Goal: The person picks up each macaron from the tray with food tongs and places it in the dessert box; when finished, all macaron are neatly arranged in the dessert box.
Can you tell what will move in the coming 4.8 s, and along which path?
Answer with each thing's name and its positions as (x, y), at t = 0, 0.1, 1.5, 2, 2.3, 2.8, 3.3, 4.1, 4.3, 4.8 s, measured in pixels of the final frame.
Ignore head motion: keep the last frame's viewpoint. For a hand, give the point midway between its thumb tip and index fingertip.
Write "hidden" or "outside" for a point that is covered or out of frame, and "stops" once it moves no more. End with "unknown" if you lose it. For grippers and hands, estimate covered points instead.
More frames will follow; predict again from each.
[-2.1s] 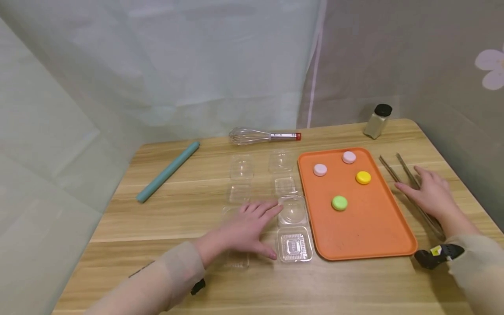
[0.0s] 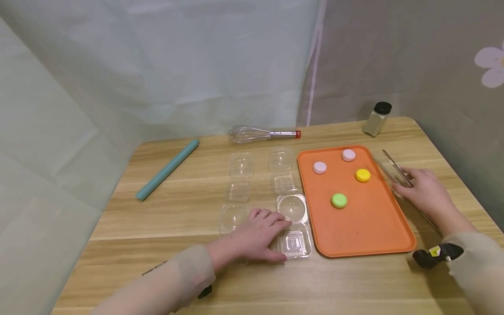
metal food tongs: (412, 192) (408, 189) (400, 194) (400, 192) (395, 191) (377, 191) (365, 202) (350, 230) (346, 234) (339, 237)
yellow macaron: (362, 175) (362, 175) (362, 175) (362, 174) (357, 173) (334, 180) (319, 194) (301, 232) (298, 237) (295, 243)
right hand: (389, 178) (386, 179) (376, 190) (377, 190) (374, 189) (354, 193) (338, 204) (324, 233) (321, 238) (313, 243)

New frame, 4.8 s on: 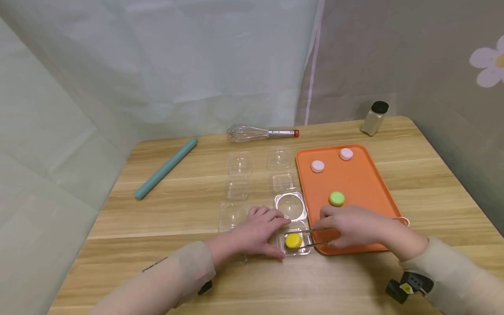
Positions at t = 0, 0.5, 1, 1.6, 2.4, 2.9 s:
metal food tongs: (336, 234) (336, 235) (338, 233) (350, 224) (371, 191) (374, 177)
left hand: (279, 239) (280, 240) (280, 239) (280, 239) (276, 218) (264, 177)
right hand: (311, 241) (311, 241) (311, 240) (325, 228) (343, 194) (348, 178)

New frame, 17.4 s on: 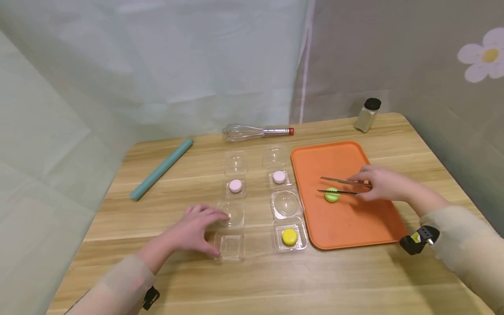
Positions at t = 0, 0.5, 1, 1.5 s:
metal food tongs: (368, 190) (370, 195) (364, 190) (358, 186)
green macaron: (332, 195) (332, 195) (327, 187) (319, 184)
left hand: (215, 237) (216, 241) (216, 244) (216, 247)
right hand: (345, 190) (346, 196) (341, 192) (333, 188)

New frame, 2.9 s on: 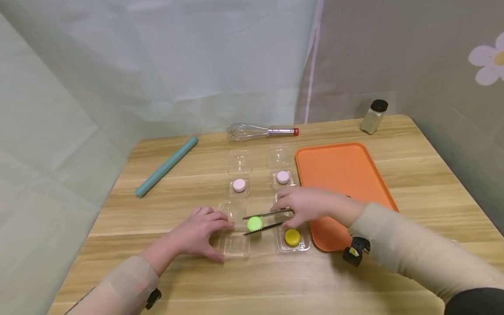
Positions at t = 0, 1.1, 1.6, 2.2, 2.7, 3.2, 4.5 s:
metal food tongs: (292, 216) (271, 229) (273, 229) (292, 219) (320, 205) (351, 186) (398, 174)
green macaron: (254, 224) (237, 241) stops
right hand: (270, 220) (249, 237) (251, 236) (270, 222) (294, 206) (324, 186) (374, 161)

